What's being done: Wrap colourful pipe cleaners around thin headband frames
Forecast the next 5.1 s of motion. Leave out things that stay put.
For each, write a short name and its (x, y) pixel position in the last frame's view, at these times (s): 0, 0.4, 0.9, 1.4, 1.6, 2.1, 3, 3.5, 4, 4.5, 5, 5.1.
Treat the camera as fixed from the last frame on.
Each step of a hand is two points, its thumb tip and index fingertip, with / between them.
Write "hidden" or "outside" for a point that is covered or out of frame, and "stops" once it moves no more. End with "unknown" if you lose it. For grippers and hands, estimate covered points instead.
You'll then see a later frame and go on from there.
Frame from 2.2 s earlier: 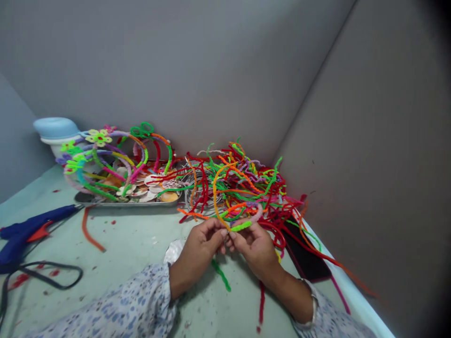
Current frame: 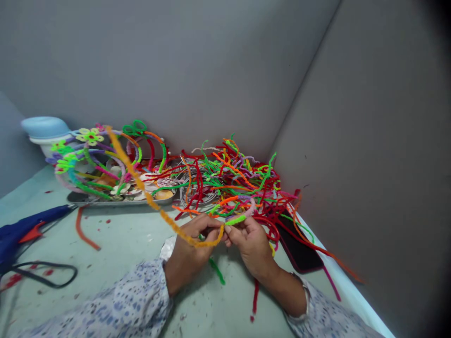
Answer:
multicoloured wrapped headband: (252, 201) (250, 200) (249, 198) (248, 199) (248, 198) (247, 199) (246, 197) stops
yellow-orange pipe cleaner: (152, 204) (187, 196) (227, 284) (239, 284) (235, 284) (243, 285) (262, 285) (264, 285) (257, 286) (258, 287) (264, 290) (265, 289)
left hand: (219, 230)/(225, 230) (223, 220)/(223, 232) (226, 224)/(225, 229) (224, 225)/(225, 232) (224, 225)/(225, 229) (222, 227)/(225, 231) (221, 229)/(225, 232) (220, 224)/(223, 225) stops

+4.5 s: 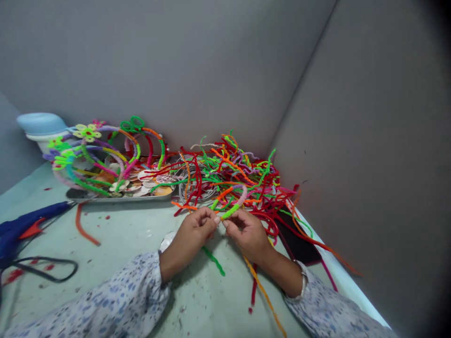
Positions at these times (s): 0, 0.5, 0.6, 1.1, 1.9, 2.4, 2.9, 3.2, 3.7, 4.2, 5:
yellow-orange pipe cleaner: (256, 279) (262, 282) (263, 281) (267, 282) (267, 282) (270, 282) (266, 277) (266, 278) (224, 210) (221, 203) (219, 202)
left hand: (221, 217)/(219, 224) (221, 220)/(217, 227) (222, 220)/(218, 227) (222, 220)/(218, 229) (224, 224)/(219, 230) (224, 219)/(222, 227) (223, 220)/(222, 234) (223, 219)/(219, 233) (226, 219)/(229, 226) (224, 218)/(226, 221) (225, 220)/(229, 220)
right hand: (226, 222)/(224, 223) (225, 223)/(223, 225) (225, 222)/(223, 224) (226, 222)/(222, 221) (227, 222)/(224, 222) (227, 220)/(226, 220) (233, 213)/(231, 220) stops

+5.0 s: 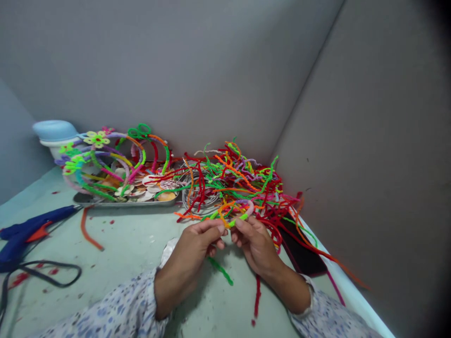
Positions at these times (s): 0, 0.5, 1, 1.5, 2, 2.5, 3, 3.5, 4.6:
multicoloured wrapped headband: (249, 204) (248, 205) (245, 207) (242, 208) (242, 206) (242, 203) (241, 202) (240, 201) (240, 198)
yellow-orange pipe cleaner: (222, 209) (222, 208) (228, 196) (233, 199) (237, 197) (231, 195) (234, 197) (246, 209) (253, 226)
left hand: (229, 228)/(233, 228) (229, 234)/(232, 237) (226, 232)/(227, 233) (223, 234)/(231, 237) (222, 231)/(230, 235) (229, 225)/(226, 236) (229, 224)/(224, 240) (225, 225)/(225, 237) (223, 234)/(224, 241)

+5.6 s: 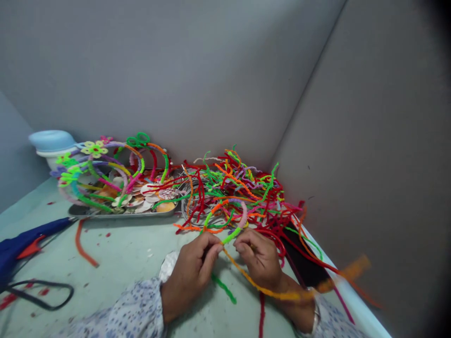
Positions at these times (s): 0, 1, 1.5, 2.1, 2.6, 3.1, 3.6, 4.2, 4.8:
multicoloured wrapped headband: (242, 204) (242, 207) (242, 208) (243, 209) (243, 211) (242, 212) (244, 211) (242, 216) (245, 211)
yellow-orange pipe cleaner: (282, 296) (267, 300) (264, 298) (265, 301) (266, 301) (257, 302) (262, 304) (274, 319) (276, 323)
left hand: (219, 246)/(222, 252) (222, 252)/(223, 257) (222, 252)/(221, 257) (222, 255)/(220, 260) (222, 256)/(222, 256) (221, 255)/(219, 263) (223, 251)/(220, 246) (218, 253)/(216, 255) (224, 248)/(221, 254)
right hand: (237, 246)/(235, 250) (231, 239)/(228, 244) (231, 239)/(232, 248) (231, 240)/(232, 248) (231, 240)/(232, 248) (229, 242)/(228, 248) (234, 235)/(235, 247) (230, 238)/(233, 251) (232, 236)/(230, 242)

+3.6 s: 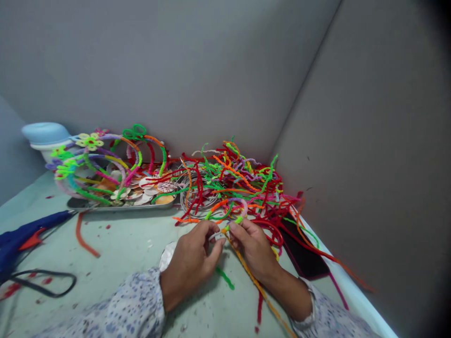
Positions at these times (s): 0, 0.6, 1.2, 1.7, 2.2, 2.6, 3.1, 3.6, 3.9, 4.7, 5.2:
yellow-orange pipe cleaner: (260, 288) (271, 302) (273, 305) (269, 301) (264, 297) (262, 292) (260, 289) (257, 285) (214, 205) (213, 201) (213, 198)
left hand: (222, 240)/(219, 235) (217, 242)/(215, 245) (223, 237)/(220, 243) (221, 230)/(226, 237) (218, 232)/(220, 239) (219, 229)/(221, 236) (218, 229)/(219, 236) (220, 227)/(221, 236) (220, 227)/(221, 233) (221, 229)/(223, 226) (220, 231)/(223, 228)
right hand: (232, 225)/(234, 236) (229, 228)/(231, 240) (230, 226)/(229, 232) (229, 227)/(225, 227) (230, 228)/(228, 229) (231, 228)/(227, 229) (232, 227)/(229, 232) stops

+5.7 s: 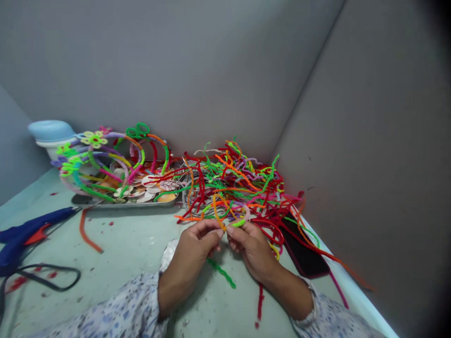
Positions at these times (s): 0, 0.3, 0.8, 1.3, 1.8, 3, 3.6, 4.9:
yellow-orange pipe cleaner: (216, 196) (215, 195) (219, 189) (216, 191) (221, 189) (176, 220) (225, 287) (236, 290)
left hand: (224, 231)/(226, 228) (223, 232)/(224, 233) (222, 235)/(226, 235) (218, 238)/(225, 237) (219, 239)/(228, 241) (223, 227)/(224, 238) (224, 235)/(224, 244) (223, 240)/(224, 243)

